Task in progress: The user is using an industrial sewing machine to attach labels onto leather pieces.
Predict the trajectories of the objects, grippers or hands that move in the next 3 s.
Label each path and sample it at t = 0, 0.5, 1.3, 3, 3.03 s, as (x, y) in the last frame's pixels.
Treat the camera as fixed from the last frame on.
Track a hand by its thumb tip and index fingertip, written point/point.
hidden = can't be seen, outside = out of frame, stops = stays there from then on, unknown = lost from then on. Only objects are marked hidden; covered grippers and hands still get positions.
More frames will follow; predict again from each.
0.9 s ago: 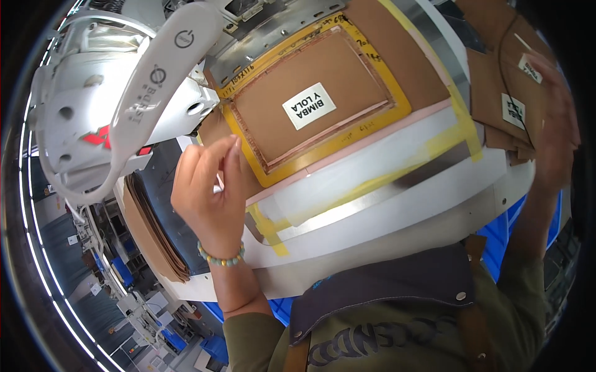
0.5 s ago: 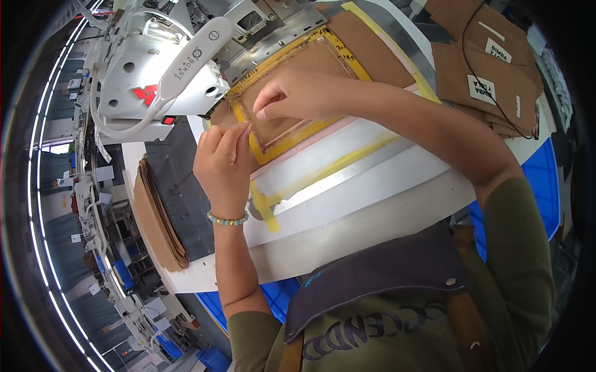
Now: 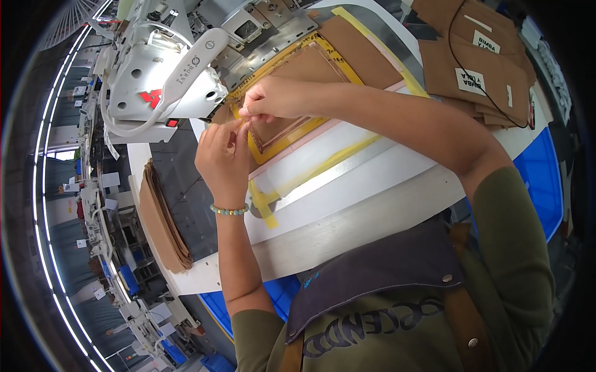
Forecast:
thin sewing thread: (245, 118) (228, 105) (218, 105) stops
left hand: (245, 126)/(239, 126) (226, 113)/(224, 111) (216, 114)/(213, 109) stops
right hand: (237, 115)/(252, 121) (228, 102)/(238, 104) (222, 97)/(231, 105) (229, 98)/(225, 102) (229, 98)/(226, 102)

